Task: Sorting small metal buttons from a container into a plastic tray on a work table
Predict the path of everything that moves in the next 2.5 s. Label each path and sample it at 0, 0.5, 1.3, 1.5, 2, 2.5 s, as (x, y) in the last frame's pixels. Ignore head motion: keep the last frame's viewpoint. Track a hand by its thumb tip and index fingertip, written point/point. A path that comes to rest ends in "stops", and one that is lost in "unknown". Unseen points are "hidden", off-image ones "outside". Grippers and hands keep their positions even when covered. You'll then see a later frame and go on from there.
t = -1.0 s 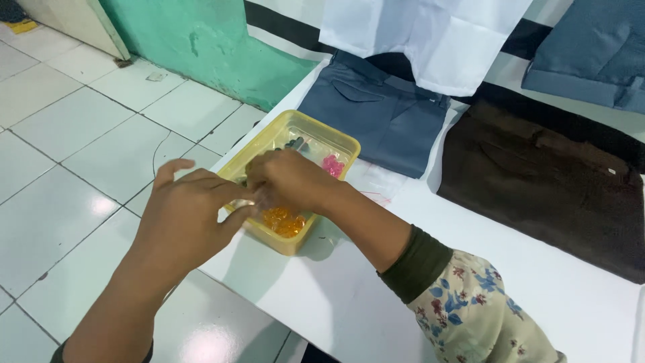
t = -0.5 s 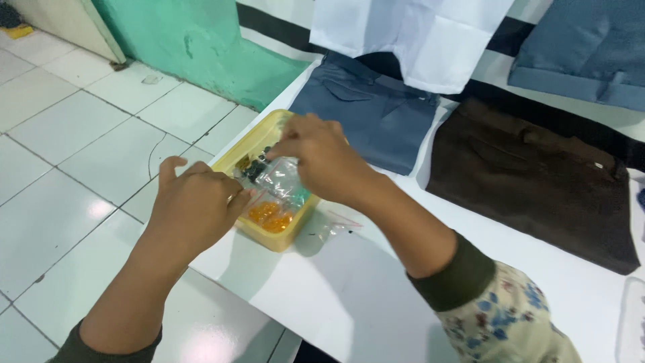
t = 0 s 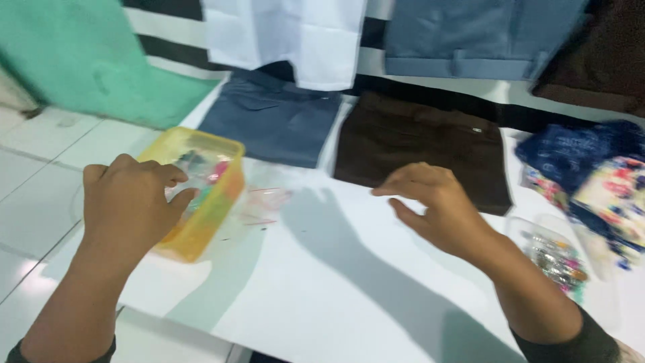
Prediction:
bunch of small metal buttons: (549, 258) (549, 258) (563, 263) (552, 265) (552, 265) (545, 264)
left hand: (190, 193)/(182, 182) (473, 250)/(471, 238) (521, 253)/(523, 254) (517, 252)/(521, 254) (518, 251)/(519, 254) (524, 242)/(536, 255)
right hand: (390, 200)/(374, 194) (598, 248)/(587, 232) (547, 263)/(545, 253) (544, 267)/(539, 256) (542, 266)/(538, 253) (537, 265)/(537, 260)

